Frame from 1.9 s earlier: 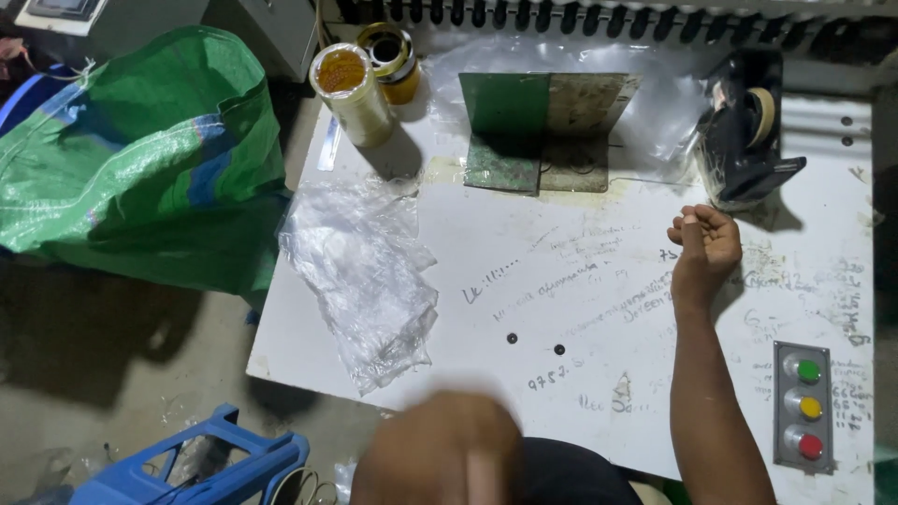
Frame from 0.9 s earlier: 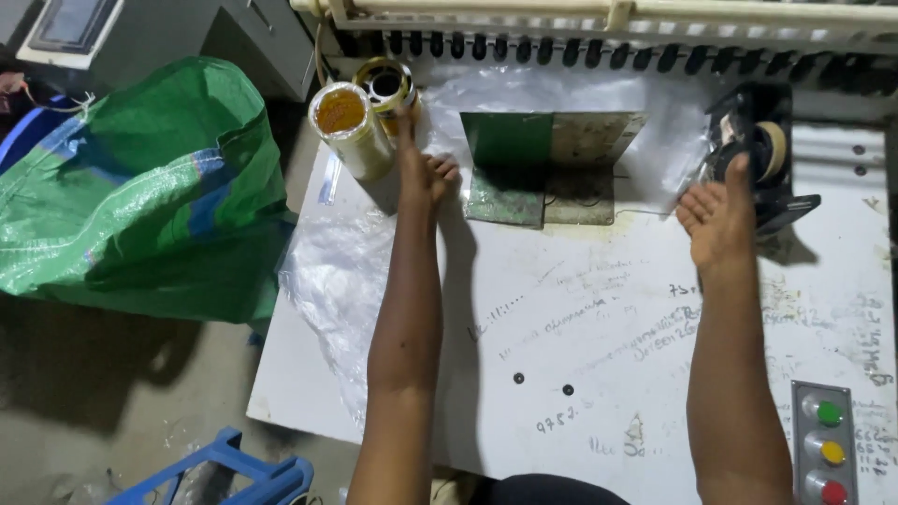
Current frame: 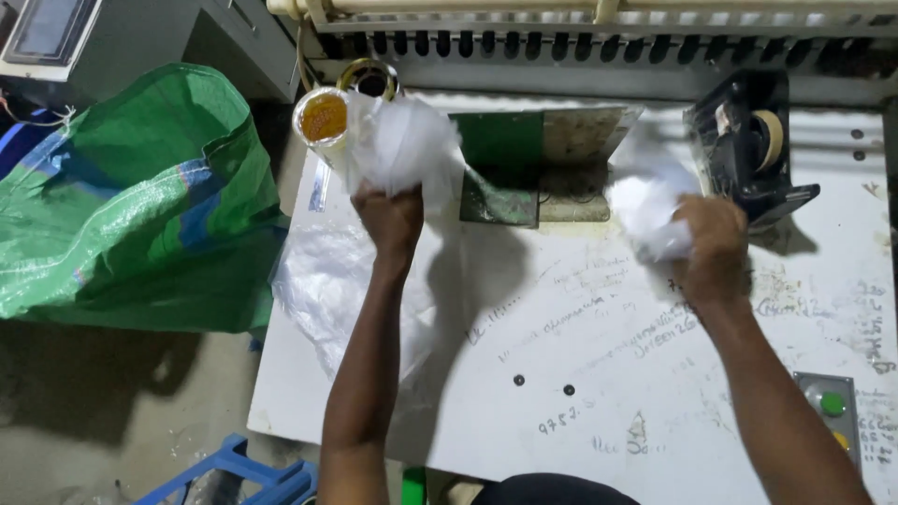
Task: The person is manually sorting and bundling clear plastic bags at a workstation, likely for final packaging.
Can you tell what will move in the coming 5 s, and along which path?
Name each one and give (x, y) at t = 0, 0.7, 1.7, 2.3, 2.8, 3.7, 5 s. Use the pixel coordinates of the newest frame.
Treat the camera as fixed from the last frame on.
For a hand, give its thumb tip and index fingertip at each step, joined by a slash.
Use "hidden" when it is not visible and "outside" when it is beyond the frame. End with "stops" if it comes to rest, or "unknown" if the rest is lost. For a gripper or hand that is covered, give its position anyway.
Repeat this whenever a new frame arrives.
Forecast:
stack of clear plastic bags: (407, 143) (566, 393) (558, 378) (566, 404) (571, 407) (601, 390) (569, 331)
stack of clear plastic bags: (651, 196) (665, 269) stops
single clear wrapper bag: hidden hidden hidden hidden (380, 351) (539, 359) (565, 328)
left hand: (423, 178)/(417, 187) (511, 365)/(517, 367) (535, 374)/(517, 332) (547, 393)/(538, 371) (389, 350)/(375, 352) (503, 351)/(502, 346) (603, 403)/(606, 403)
right hand: (666, 226)/(675, 223) (612, 369)/(587, 370) (546, 437)/(544, 379) (559, 413)/(576, 367) (580, 411)/(573, 372) (613, 404)/(591, 367) (595, 355)/(584, 347)

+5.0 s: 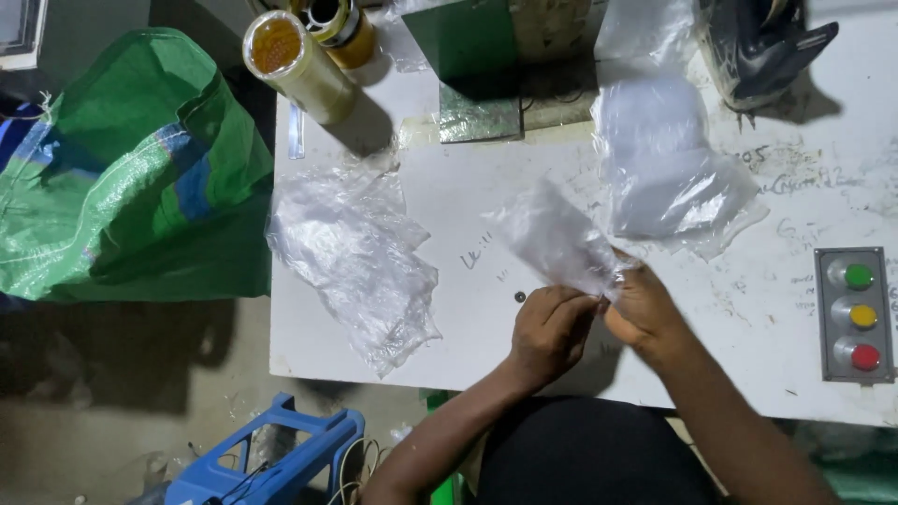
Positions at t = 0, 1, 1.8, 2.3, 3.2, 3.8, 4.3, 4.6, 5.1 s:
stack of clear plastic bags: (558, 238) (479, 222) (463, 203) stops
stack of clear plastic bags: (665, 161) (658, 151) (631, 253) (598, 276) (582, 269) (605, 275) (779, 268) (642, 297) (693, 286)
single clear wrapper bag: (554, 236) (486, 222) (469, 202) stops
single clear wrapper bag: hidden hidden hidden hidden hidden (374, 281) (597, 280) (643, 254) (638, 255)
left hand: (595, 301)/(598, 300) (507, 223)/(487, 187) (609, 266)/(589, 232) (584, 290)/(588, 287) (572, 276)/(564, 271) (370, 288)/(362, 290) (563, 263)/(572, 274) (564, 266)/(573, 258) (580, 246)/(577, 249)
right hand: (592, 262)/(581, 255) (642, 197)/(619, 175) (619, 257)/(612, 249) (617, 315)/(597, 293) (575, 300)/(596, 263) (602, 293)/(613, 263) (755, 270)/(770, 245) (647, 333)/(639, 282) (690, 300)/(691, 272)

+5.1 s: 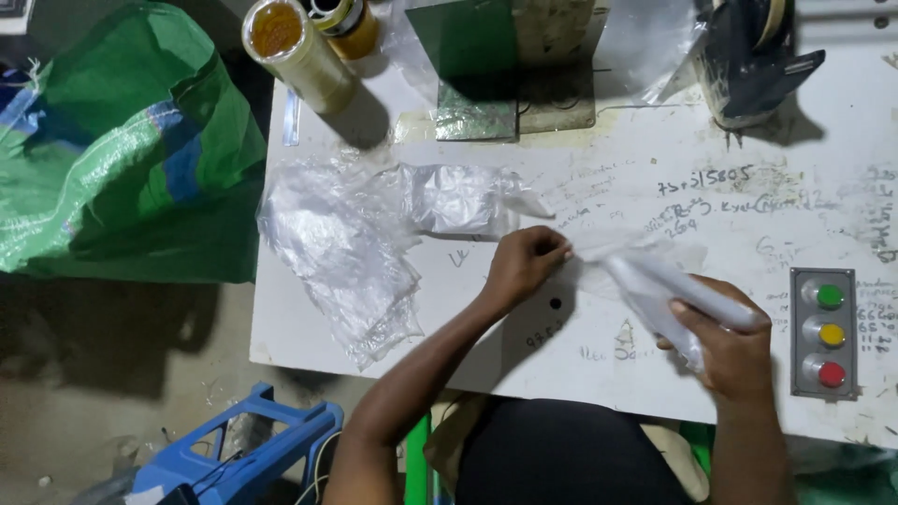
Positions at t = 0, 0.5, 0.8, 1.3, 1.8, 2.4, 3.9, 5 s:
stack of clear plastic bags: (676, 297) (614, 309) (609, 300) (617, 272) (558, 251) (567, 251) (563, 343) (551, 262)
single clear wrapper bag: (624, 264) (601, 274) (607, 248) (612, 237) (554, 247) (571, 248) (563, 343) (551, 262)
left hand: (570, 251)/(566, 254) (567, 291)/(550, 291) (558, 286)/(570, 261) (616, 274)/(617, 269) (595, 313)/(606, 293) (596, 290)/(600, 256) (555, 326)/(548, 326) (575, 277)/(576, 277)
right hand: (672, 310)/(675, 283) (614, 321)/(608, 296) (622, 309)/(611, 290) (623, 277)/(631, 265) (603, 268)/(588, 277) (637, 288)/(608, 259) (623, 300)/(609, 290) (628, 239)/(629, 251)

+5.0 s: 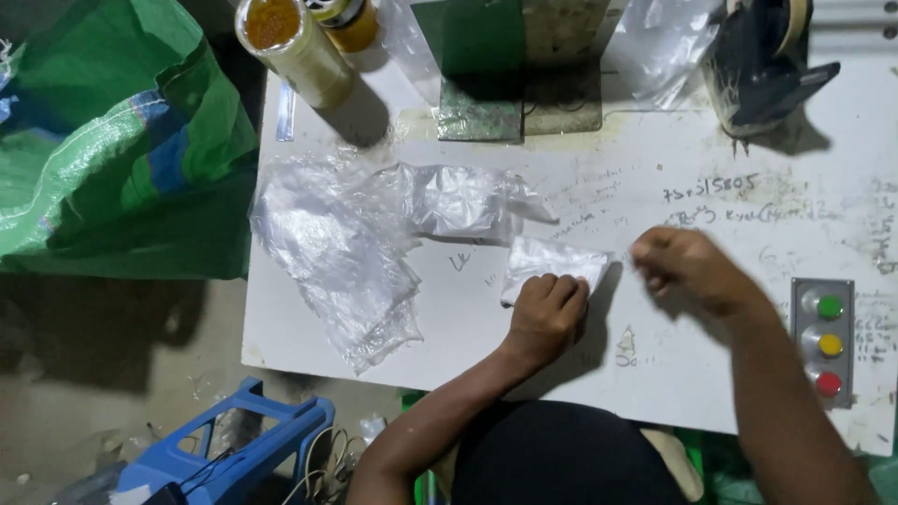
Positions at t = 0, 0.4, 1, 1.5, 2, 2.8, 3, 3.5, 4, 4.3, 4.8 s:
stack of clear plastic bags: (457, 202) (457, 202) (569, 340) (566, 363) (563, 377) (519, 275) (529, 275) (542, 267) (554, 292) (559, 303) (548, 283)
stack of clear plastic bags: (556, 272) (594, 302) (654, 215) (654, 215) (654, 215) (654, 215) (654, 215) (654, 215) (658, 206) (668, 241) (551, 268)
single clear wrapper bag: (463, 202) (463, 202) (569, 335) (566, 356) (563, 374) (519, 275) (529, 275) (542, 267) (555, 292) (559, 303) (548, 283)
single clear wrapper bag: (556, 272) (594, 302) (654, 215) (654, 215) (654, 215) (654, 215) (654, 215) (654, 215) (658, 207) (668, 241) (551, 268)
left hand: (581, 288)/(581, 287) (565, 294)/(575, 272) (537, 294)/(536, 282) (551, 326)/(548, 305) (552, 340)/(547, 335) (519, 304)/(522, 294) (539, 304)/(540, 294) (570, 299)/(567, 302) (518, 293)/(527, 259) (546, 296)/(540, 271) (555, 269)/(539, 256)
right hand: (634, 250)/(634, 261) (600, 297)/(610, 280) (572, 353)/(585, 328) (576, 327)/(574, 305) (566, 338)/(573, 338) (818, 31)/(797, 57) (820, 81)/(818, 113) (571, 285)/(590, 314) (643, 260)/(610, 236) (668, 228)/(674, 205) (559, 261)/(583, 244)

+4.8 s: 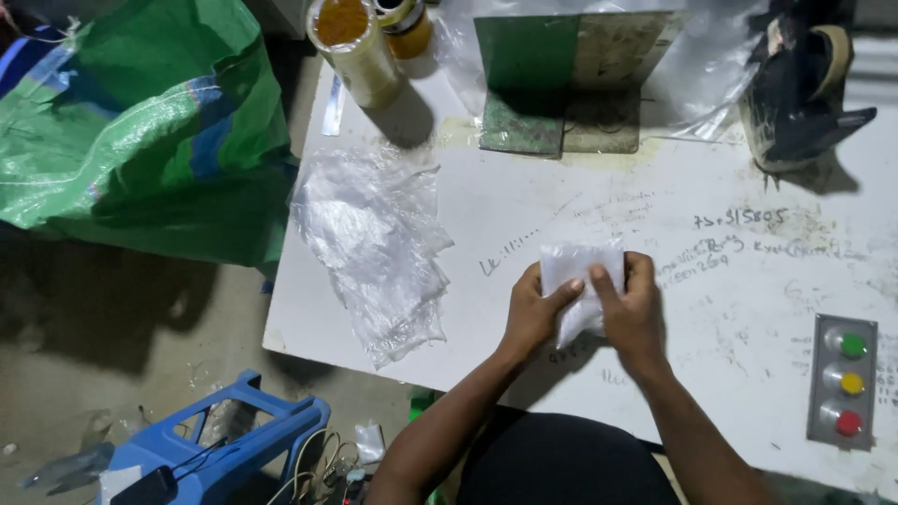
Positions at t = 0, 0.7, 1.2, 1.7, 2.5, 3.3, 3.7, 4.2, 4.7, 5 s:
stack of clear plastic bags: (579, 292) (535, 146) stops
stack of clear plastic bags: (584, 278) (538, 140) stops
stack of clear plastic bags: hidden (479, 15) (479, 15) (479, 15) (479, 15) (479, 15) (498, 15) (438, 122) (607, 336) (643, 252)
stack of clear plastic bags: hidden (707, 69) (707, 69) (707, 69) (707, 69) (707, 69) (685, 66) (684, 148) (708, 184) (708, 184)
left hand: (587, 279)/(569, 268) (539, 137)/(505, 114) (433, 41)/(434, 58) (443, 71)/(453, 93) (445, 73)/(457, 85) outside (506, 32)/(488, 36) (444, 167)/(428, 136) (553, 303)/(555, 307) (621, 300)/(600, 292)
right hand: (593, 272)/(615, 259) (578, 234)/(583, 221) (749, 107)/(754, 116) (762, 132)/(757, 121) (775, 149)/(761, 136) outside/(774, 18) (671, 84)/(688, 74) (674, 240)/(671, 169) (632, 338)/(627, 326) (657, 309)/(667, 304)

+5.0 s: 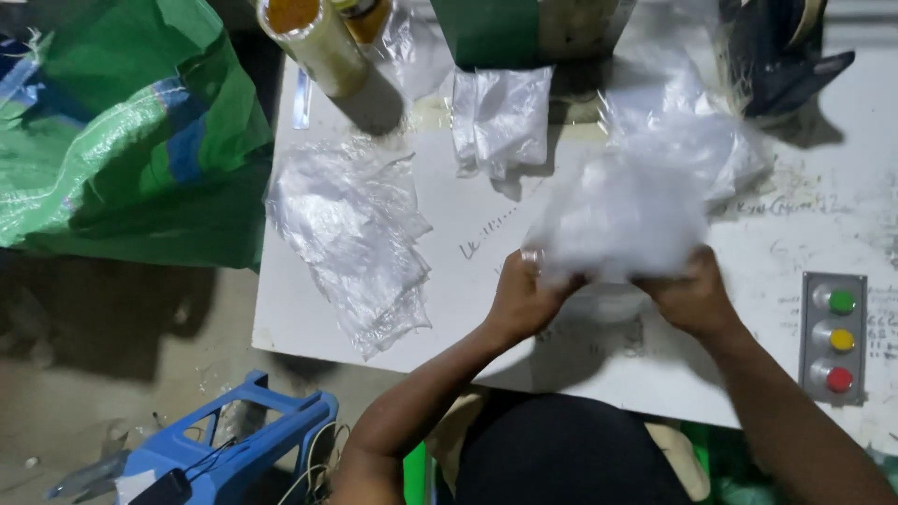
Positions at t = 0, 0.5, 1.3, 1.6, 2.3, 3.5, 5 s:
stack of clear plastic bags: (617, 217) (582, 275) (570, 295) (590, 302) (634, 305) (614, 302) (542, 276)
single clear wrapper bag: hidden hidden hidden (371, 258) (579, 273) (580, 277) (541, 276)
left hand: (591, 268)/(571, 262) (555, 290)/(546, 264) (557, 301)/(548, 285) (391, 267)/(374, 262) (525, 260)/(559, 273) (551, 288)/(543, 291) (564, 280)/(558, 236)
right hand: (638, 274)/(647, 268) (580, 338)/(614, 260) (563, 318)/(573, 278) (591, 305)/(604, 277) (654, 334)/(647, 293) (612, 316)/(612, 289) (617, 279)/(591, 255)

